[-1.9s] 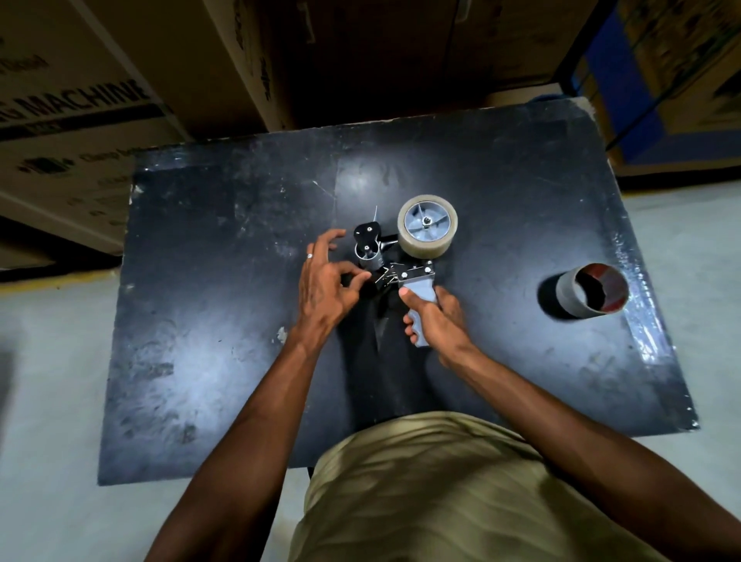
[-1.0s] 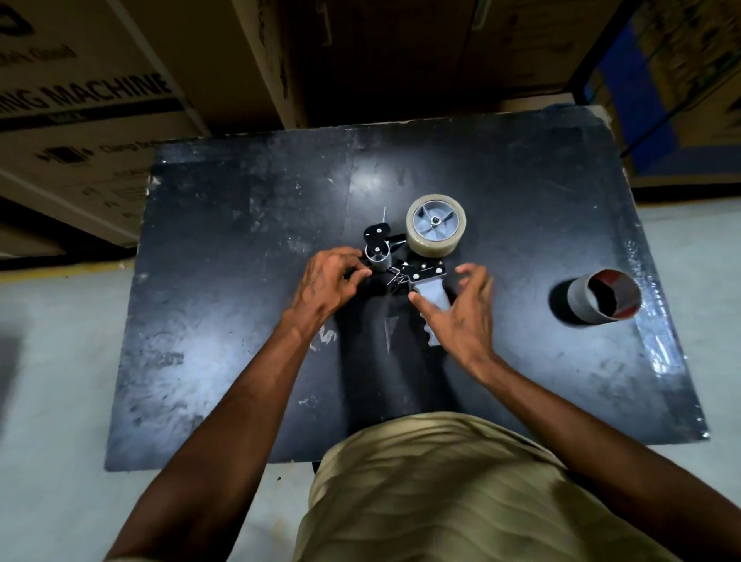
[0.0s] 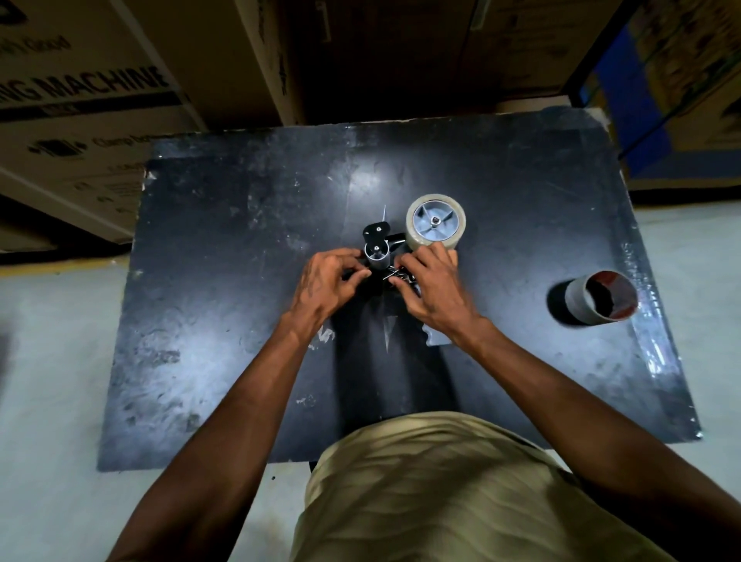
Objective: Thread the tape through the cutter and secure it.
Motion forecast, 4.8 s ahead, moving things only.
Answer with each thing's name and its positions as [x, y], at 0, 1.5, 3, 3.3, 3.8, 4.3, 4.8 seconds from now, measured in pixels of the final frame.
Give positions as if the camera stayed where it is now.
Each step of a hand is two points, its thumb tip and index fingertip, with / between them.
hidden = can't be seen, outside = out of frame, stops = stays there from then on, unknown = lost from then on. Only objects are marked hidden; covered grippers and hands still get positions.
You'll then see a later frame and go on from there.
tape dispenser with grey handle and clear tape roll: [417, 255] [417, 266] [446, 333] [453, 339] [439, 349] [431, 355] [468, 354]
left hand: [366, 274]/[363, 270] [364, 281]/[365, 272] [386, 333]/[372, 321] [383, 338]/[379, 335] [358, 336]/[351, 335] [344, 350]/[341, 344] [386, 358]/[401, 330]
right hand: [395, 277]/[403, 266] [410, 294]/[404, 301] [445, 340]/[423, 356] [451, 344]/[430, 364] [440, 352]/[421, 371] [435, 367]/[419, 384] [461, 377]/[447, 396]

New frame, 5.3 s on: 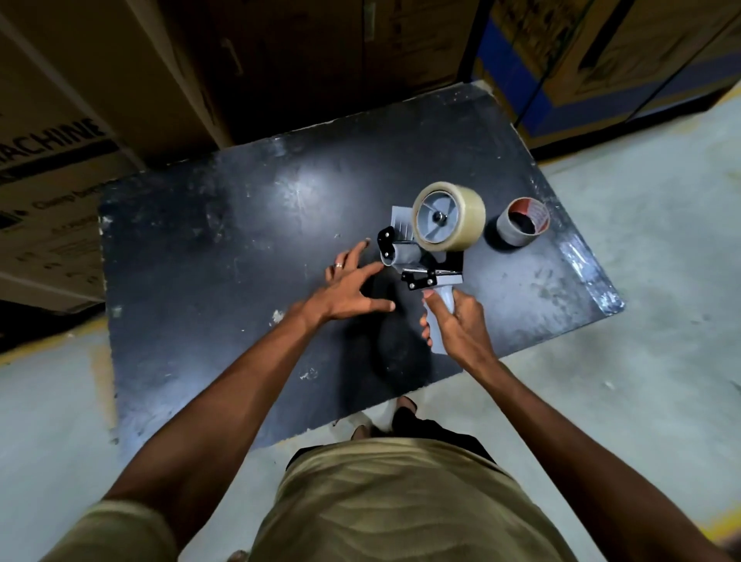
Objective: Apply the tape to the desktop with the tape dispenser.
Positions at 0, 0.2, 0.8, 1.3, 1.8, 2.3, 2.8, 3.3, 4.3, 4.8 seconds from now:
tape dispenser with grey handle and clear tape roll: [435, 264] [434, 270] [421, 285] [422, 290] [420, 296] [421, 304] [431, 325] [439, 346] [437, 340] [453, 370]
left hand: [391, 307]/[387, 264] [396, 318]/[391, 267] [391, 329]/[389, 281] [390, 326]/[386, 281] [390, 327]/[389, 275] [390, 325]/[386, 277] [391, 326]/[395, 268] [399, 360]/[416, 293] [395, 368]/[397, 286] [382, 369]/[399, 292]
right hand: [428, 292]/[427, 310] [428, 298]/[429, 313] [419, 321]/[426, 330] [419, 327]/[427, 319] [421, 333]/[431, 333] [423, 341]/[433, 346] [432, 365]/[441, 374] [440, 384]/[454, 405] [440, 381]/[455, 388] [458, 417]/[469, 427]

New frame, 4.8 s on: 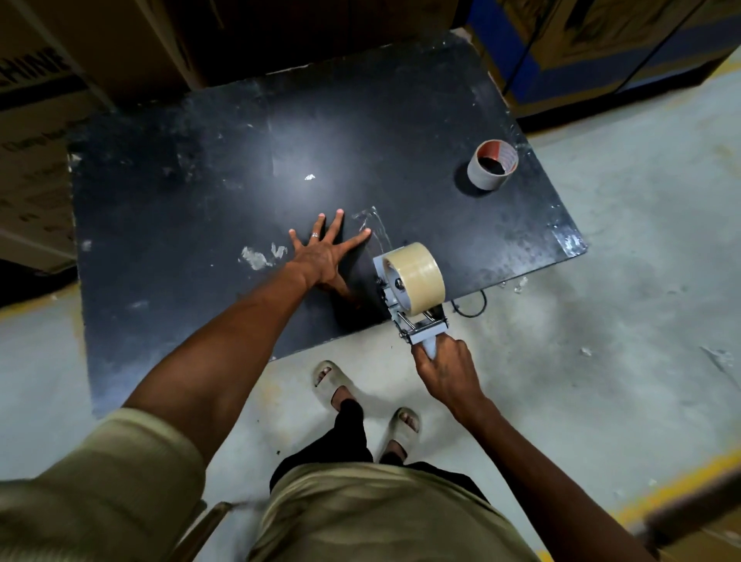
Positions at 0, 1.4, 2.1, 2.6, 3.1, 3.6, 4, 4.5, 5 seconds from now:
tape dispenser with grey handle and clear tape roll: [416, 302] [430, 336] [431, 340] [427, 342] [442, 382] [443, 372] [456, 366] [456, 333] [436, 292]
left hand: [349, 302]/[367, 229] [377, 361]/[385, 273] [382, 327]/[391, 279] [383, 329]/[391, 278] [380, 329]/[392, 278] [378, 332]/[392, 279] [374, 338]/[379, 279] [372, 338]/[362, 278] [381, 296]/[363, 262]
right hand: [418, 344]/[429, 355] [421, 384]/[428, 402] [428, 389]/[436, 402] [429, 393]/[429, 397] [446, 423]/[457, 436] [451, 420]/[459, 434] [462, 416]/[466, 431] [445, 366]/[451, 379] [427, 313]/[423, 334]

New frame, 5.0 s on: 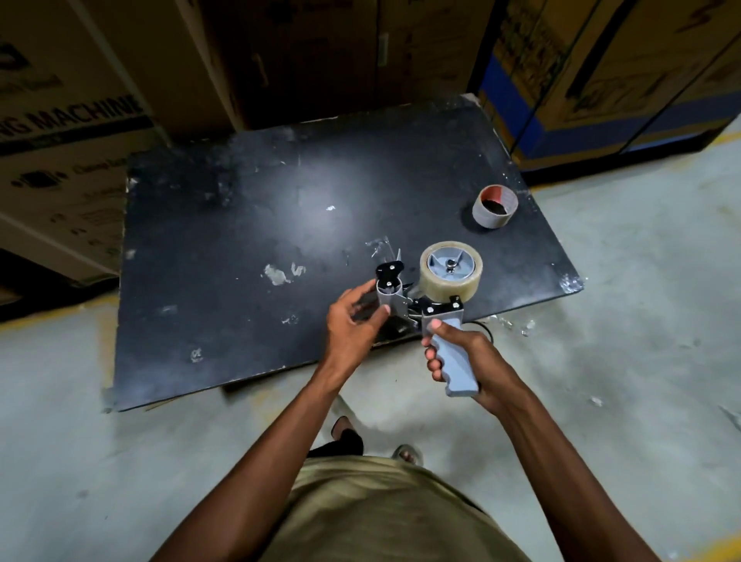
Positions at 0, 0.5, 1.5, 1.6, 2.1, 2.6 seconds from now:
tape dispenser with grey handle and clear tape roll: [437, 307] [419, 261] [406, 195] [410, 188] [416, 157] [405, 139]
left hand: [387, 310]/[374, 280] [356, 272]/[341, 235] [341, 227]/[329, 198] [344, 222]/[331, 197] [363, 200]/[360, 192] [409, 171]/[404, 166]
right hand: [428, 326]/[423, 345] [412, 274]/[404, 293] [392, 224]/[391, 226] [396, 218]/[395, 221] [410, 188]/[411, 191] [398, 165]/[403, 170]

